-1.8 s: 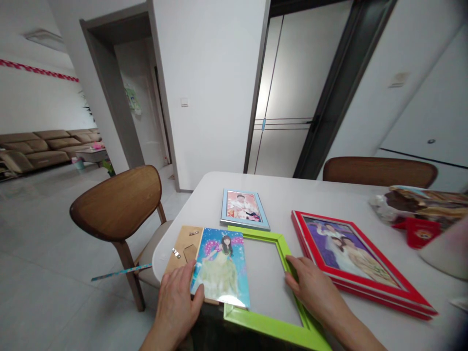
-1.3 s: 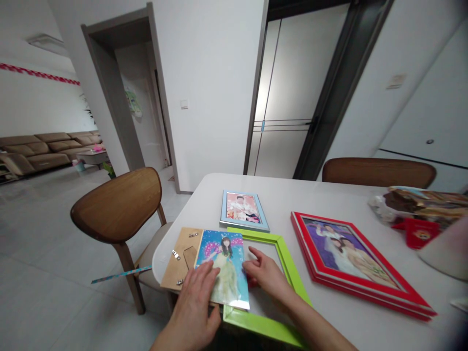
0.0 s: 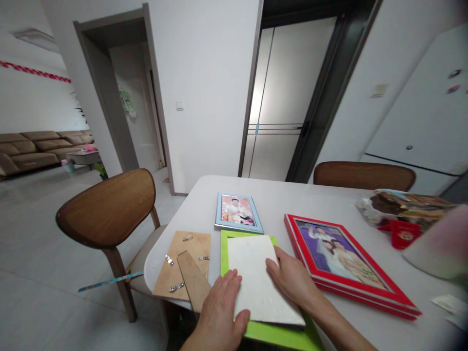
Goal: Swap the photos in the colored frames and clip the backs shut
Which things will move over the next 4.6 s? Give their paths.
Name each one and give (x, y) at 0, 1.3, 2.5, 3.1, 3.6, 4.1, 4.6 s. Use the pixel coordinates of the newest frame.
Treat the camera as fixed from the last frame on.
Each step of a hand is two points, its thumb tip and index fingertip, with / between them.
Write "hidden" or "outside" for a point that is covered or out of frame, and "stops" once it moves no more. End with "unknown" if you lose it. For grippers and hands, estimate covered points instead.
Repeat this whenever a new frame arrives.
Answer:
green picture frame: (262, 281) (262, 281) (262, 281) (262, 281) (262, 281) (262, 281) (272, 271)
brown backing board of green frame: (186, 265) (258, 277) (257, 275) (257, 275) (257, 275) (257, 275) (273, 268)
left hand: (242, 314)/(240, 278) (250, 321)/(249, 294) (253, 345)/(247, 315) (255, 347)/(249, 313) (254, 345)/(248, 316) (248, 341)/(245, 315) (267, 337)/(262, 318)
right hand: (270, 259)/(266, 252) (285, 315)/(269, 290) (247, 247)/(245, 248) (242, 236)/(244, 240) (235, 275)/(238, 282) (271, 322)/(252, 323) (296, 284)/(284, 271)

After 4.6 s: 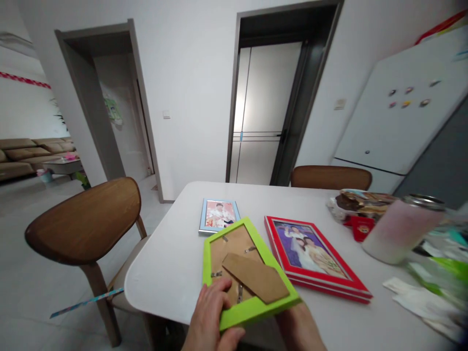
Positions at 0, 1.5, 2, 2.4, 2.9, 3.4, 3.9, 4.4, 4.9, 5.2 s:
green picture frame: (243, 270) (308, 249) stops
light blue picture frame: (220, 215) (223, 241) (217, 256) (215, 261) (220, 266) stops
pink portrait photo with cream paper back: (220, 214) (222, 238) (214, 250) hidden hidden hidden hidden hidden hidden hidden
left hand: (240, 334)/(236, 317) (243, 295)/(235, 259) (218, 296)/(214, 275) (198, 291)/(184, 267) (201, 307)/(195, 279) (209, 315)/(211, 301) (208, 314)/(211, 300) (213, 318)/(216, 301) stops
right hand: (267, 281)/(258, 270) (255, 270)/(249, 251) (249, 271)/(248, 248) (232, 292)/(227, 270) (239, 296)/(233, 278) (239, 259)/(235, 258) (222, 287)/(219, 290) (208, 263)/(206, 267) (222, 242)/(221, 243) (224, 240)/(221, 237)

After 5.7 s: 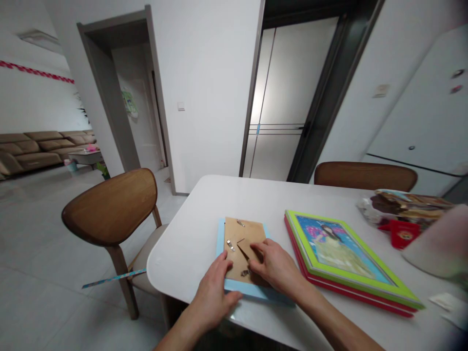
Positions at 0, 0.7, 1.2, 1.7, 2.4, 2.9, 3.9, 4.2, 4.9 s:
pink portrait photo with cream paper back: hidden (248, 256) (249, 253) (212, 257) (207, 230) (257, 260) (250, 263) (250, 263) hidden
brown backing board of blue frame: (246, 253) (188, 254) (185, 253) (185, 253) (185, 253) (185, 253) (183, 254) (211, 248) (249, 259)
left hand: (235, 292)/(235, 265) (172, 252)/(171, 241) (266, 285)/(267, 251) (190, 267)/(190, 255) (206, 254)/(208, 240) (232, 282)/(228, 258) (173, 282)/(174, 260) (208, 284)/(201, 254) (250, 309)/(246, 288)
right hand: (252, 258)/(250, 249) (276, 263)/(275, 242) (271, 253)/(276, 232) (277, 268)/(273, 251) (233, 243)/(235, 231) (272, 249)/(265, 238) (193, 279)/(192, 253) (236, 273)/(225, 254) (270, 264)/(262, 256)

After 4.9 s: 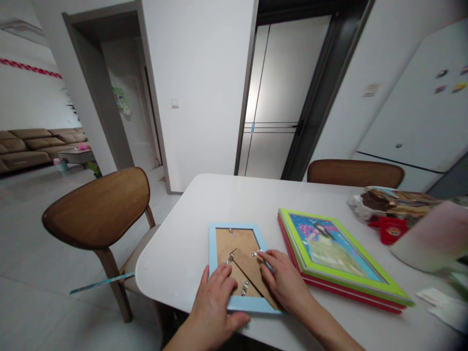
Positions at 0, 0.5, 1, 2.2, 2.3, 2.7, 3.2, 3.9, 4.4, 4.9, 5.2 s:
green picture frame: (331, 249) (331, 249) (331, 249) (331, 249) (331, 249) (331, 249) (331, 249) (331, 249) (308, 253) (243, 217) (244, 225)
light blue picture frame: (242, 264) (242, 264) (242, 264) (242, 264) (242, 264) (242, 264) (254, 244) (350, 237) (309, 231) (243, 201) (242, 202)
pink portrait photo with cream paper back: hidden hidden hidden hidden hidden hidden hidden (347, 234) (307, 229) (242, 201) (241, 200)
brown backing board of blue frame: (241, 261) (237, 262) (237, 262) (237, 262) (237, 262) (237, 262) (253, 240) hidden hidden hidden hidden
stack of red picture frames: (333, 285) (333, 285) (333, 285) (333, 285) (333, 285) (333, 285) (333, 285) (333, 285) (313, 271) (244, 229) (243, 231)
left hand: (242, 312)/(238, 291) (236, 316)/(233, 298) (233, 315)/(232, 297) (233, 318)/(232, 297) (233, 318)/(232, 297) (230, 313)/(231, 297) (246, 284)/(242, 282) (336, 249)/(332, 228) (285, 241)/(279, 228) (218, 205)/(218, 203) (240, 200)/(223, 181)
right hand: (263, 265)/(255, 256) (257, 249)/(252, 251) (247, 256)/(244, 261) (231, 228)/(232, 230) (231, 228)/(232, 230) (250, 296)/(235, 299) (284, 260)/(272, 249) (378, 241)/(370, 231) (335, 237)/(340, 229) (258, 200)/(263, 194) (258, 201)/(268, 175)

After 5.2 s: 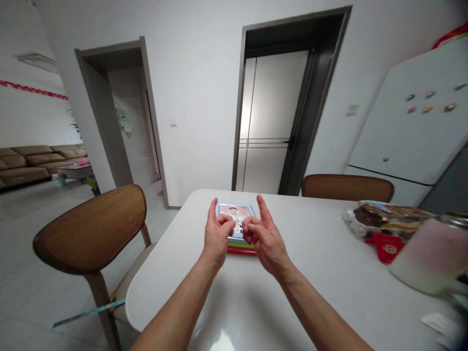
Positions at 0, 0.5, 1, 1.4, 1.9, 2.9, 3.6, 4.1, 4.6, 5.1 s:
light blue picture frame: (237, 219) (237, 219) (237, 219) (237, 241) (254, 335) (246, 323) (246, 323) (246, 323) (246, 323) (255, 316)
pink portrait photo with cream paper back: (236, 217) (236, 217) (236, 217) (237, 240) hidden hidden hidden hidden (256, 274) (256, 274)
brown backing board of blue frame: hidden hidden hidden hidden (253, 332) (242, 318) (242, 318) (242, 318) (227, 298) (178, 299)
left hand: (232, 221)/(216, 201) (214, 214)/(234, 241) (209, 225)/(225, 252) (229, 251)/(228, 245) outside (215, 324)/(212, 283) (212, 320)/(213, 283) (214, 314)/(215, 279) (209, 282)/(211, 285) (163, 285)/(161, 280)
right hand: (248, 223)/(258, 196) (262, 223)/(255, 251) (232, 229)/(234, 244) (239, 276)/(234, 259) (292, 311)/(283, 284) (256, 292)/(249, 286) (240, 331)/(226, 320) (249, 334)/(242, 309) (246, 305)/(239, 283) (282, 301)/(278, 277)

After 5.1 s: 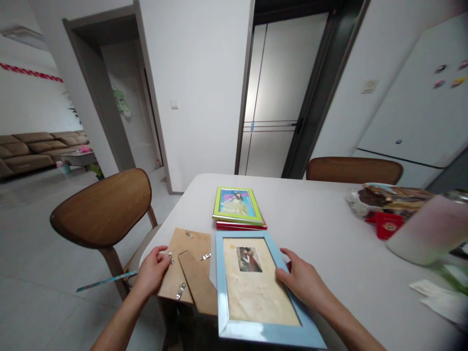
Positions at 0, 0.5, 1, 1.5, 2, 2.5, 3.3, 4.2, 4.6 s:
light blue picture frame: (256, 281) (265, 289) (267, 286) (263, 280) stops
pink portrait photo with cream paper back: (254, 278) (255, 266) (223, 279) (229, 282) (243, 261) (264, 275) (261, 278) (268, 250) hidden
brown backing board of blue frame: (186, 266) (185, 265) (185, 265) (185, 265) (185, 265) (185, 265) (185, 265) (250, 275) (259, 273)
left hand: (173, 255)/(170, 251) (284, 315)/(284, 272) (197, 290)/(194, 276) (211, 323)/(229, 288) (225, 266)/(232, 259) (249, 325)/(251, 285) (253, 350)/(256, 301) (240, 312)/(241, 288) (255, 317)/(254, 304)
right hand: (282, 269)/(279, 249) (281, 259)/(285, 239) (289, 266)/(288, 253) (266, 273)/(261, 260) (262, 258)/(254, 248) (276, 255)/(266, 240) (274, 263)/(276, 246) (278, 308)/(262, 279) (287, 308)/(276, 287)

